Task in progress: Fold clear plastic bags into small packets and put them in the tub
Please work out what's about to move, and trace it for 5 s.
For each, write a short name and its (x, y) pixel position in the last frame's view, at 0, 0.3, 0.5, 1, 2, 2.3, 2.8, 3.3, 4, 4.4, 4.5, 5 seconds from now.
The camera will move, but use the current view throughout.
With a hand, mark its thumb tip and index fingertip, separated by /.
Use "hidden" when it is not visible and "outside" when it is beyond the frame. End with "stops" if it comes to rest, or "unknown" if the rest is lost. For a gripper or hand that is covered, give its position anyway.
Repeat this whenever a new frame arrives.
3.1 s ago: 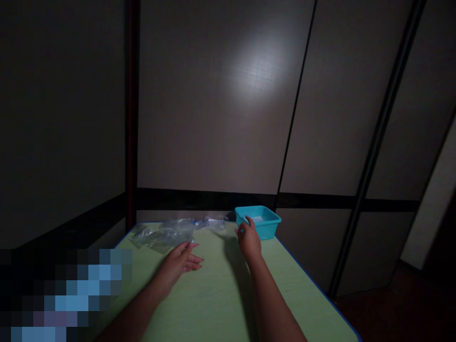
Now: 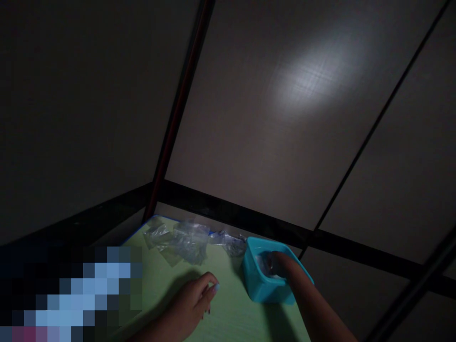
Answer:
clear plastic bag: (178, 248) (178, 248) (178, 248) (179, 245) (207, 295) (213, 298) (230, 301) (230, 296) (230, 308) (218, 325) (219, 322) (212, 315)
left hand: (215, 287)/(218, 292) (210, 281)/(209, 281) (203, 278)/(201, 264) (197, 273)/(188, 258) (215, 281)/(219, 287) (223, 306)/(222, 262) (222, 304)/(219, 300) (218, 299)/(213, 299) (220, 315)/(222, 288) outside/(231, 309) (230, 334)/(229, 314) (219, 289)/(210, 302)

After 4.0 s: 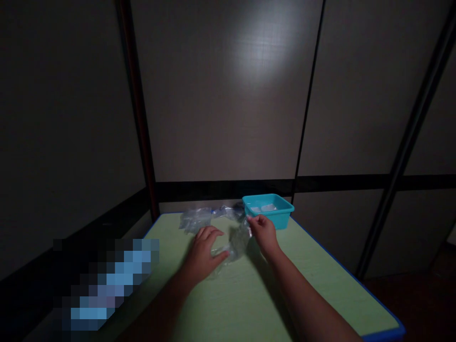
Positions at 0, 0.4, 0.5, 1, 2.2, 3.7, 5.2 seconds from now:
clear plastic bag: (232, 244) (223, 253) (222, 251) (216, 250) (225, 236) (220, 269) (217, 262)
left hand: (227, 250)/(224, 235) (238, 262)/(234, 245) (235, 257)/(232, 247) (220, 235)/(217, 245) (222, 238)/(224, 244) (211, 237)/(213, 230) (214, 250)/(212, 248)
right hand: (248, 216)/(253, 225) (223, 237)/(231, 245) (223, 238)/(229, 246) (226, 237)/(229, 244) (240, 220)/(238, 227) (245, 235)/(247, 239) (223, 264)/(220, 245)

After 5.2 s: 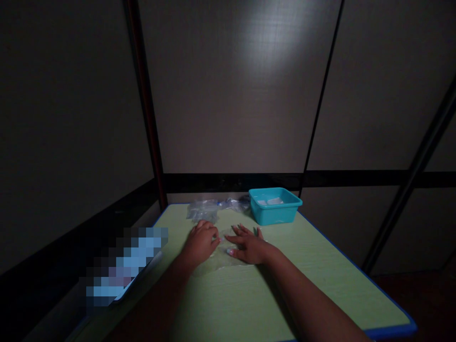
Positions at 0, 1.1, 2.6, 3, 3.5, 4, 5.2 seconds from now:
left hand: (220, 240)/(219, 238) (212, 221)/(212, 223) (229, 254)/(229, 235) (236, 247)/(231, 245) (235, 248)/(226, 242) (233, 253)/(225, 247) (233, 247)/(233, 231)
right hand: (230, 253)/(226, 235) (232, 260)/(228, 238) (236, 250)/(236, 247) (235, 249)/(235, 249) (236, 250)/(237, 250) (237, 249)/(237, 250) (235, 244)/(238, 249)

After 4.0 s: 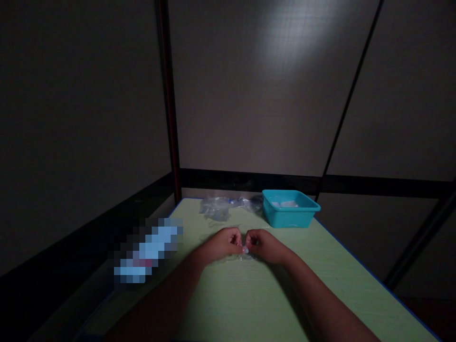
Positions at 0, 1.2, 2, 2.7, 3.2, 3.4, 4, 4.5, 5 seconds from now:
clear plastic bag: (241, 249) (242, 245) (237, 245) (238, 242) (240, 244) (243, 244) (239, 243) (238, 243) (244, 236)
left hand: (246, 252)/(238, 245) (246, 246)/(246, 230) (233, 230)/(233, 230) (237, 245)/(235, 228) (235, 244)/(236, 229) (236, 238)/(238, 228) (229, 239)/(228, 233) (227, 235)/(229, 230) (245, 250)/(247, 236)
right hand: (249, 248)/(249, 250) (247, 243)/(250, 248) (249, 243)/(251, 245) (244, 246)/(242, 230) (249, 237)/(249, 225) (258, 230)/(260, 229) (251, 282)/(244, 282) (248, 277)/(239, 260) (249, 241)/(253, 253)

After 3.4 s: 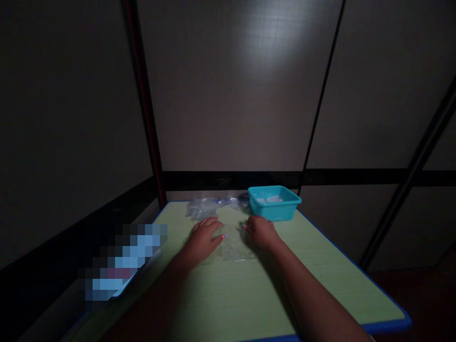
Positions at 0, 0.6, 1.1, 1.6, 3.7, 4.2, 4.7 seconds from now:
clear plastic bag: (231, 243) (226, 242) (225, 242) (230, 235) (235, 233) stops
left hand: (223, 237)/(224, 228) (216, 239)/(216, 234) (214, 235)/(216, 231) (232, 249)/(234, 234) (219, 248)/(217, 221) (213, 240)/(212, 217) (210, 242)/(212, 221)
right hand: (245, 227)/(247, 226) (237, 280)/(230, 281) (235, 275)/(226, 259) (234, 239)/(240, 251) (260, 227)/(265, 228) (267, 231)/(266, 231) (268, 227)/(269, 229)

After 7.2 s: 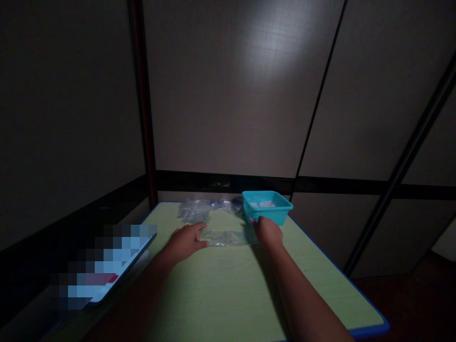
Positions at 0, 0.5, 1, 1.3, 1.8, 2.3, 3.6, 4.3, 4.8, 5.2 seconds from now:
clear plastic bag: (225, 237) (217, 239) (211, 239) (207, 239) (214, 238) (216, 240) (218, 237) (225, 236) stops
left hand: (207, 243)/(207, 229) (202, 235)/(200, 231) (241, 267)/(241, 234) (235, 254)/(231, 231) (224, 244)/(216, 231) (209, 238)/(200, 227) (205, 237)/(200, 227) (227, 253)/(232, 240) (227, 255)/(234, 243) (227, 256)/(234, 245)
right hand: (253, 220)/(258, 226) (226, 244)/(226, 228) (217, 254)/(218, 229) (220, 257)/(218, 228) (217, 248)/(219, 227) (228, 240)/(230, 226) (243, 226)/(242, 228) (252, 229)/(247, 230) stops

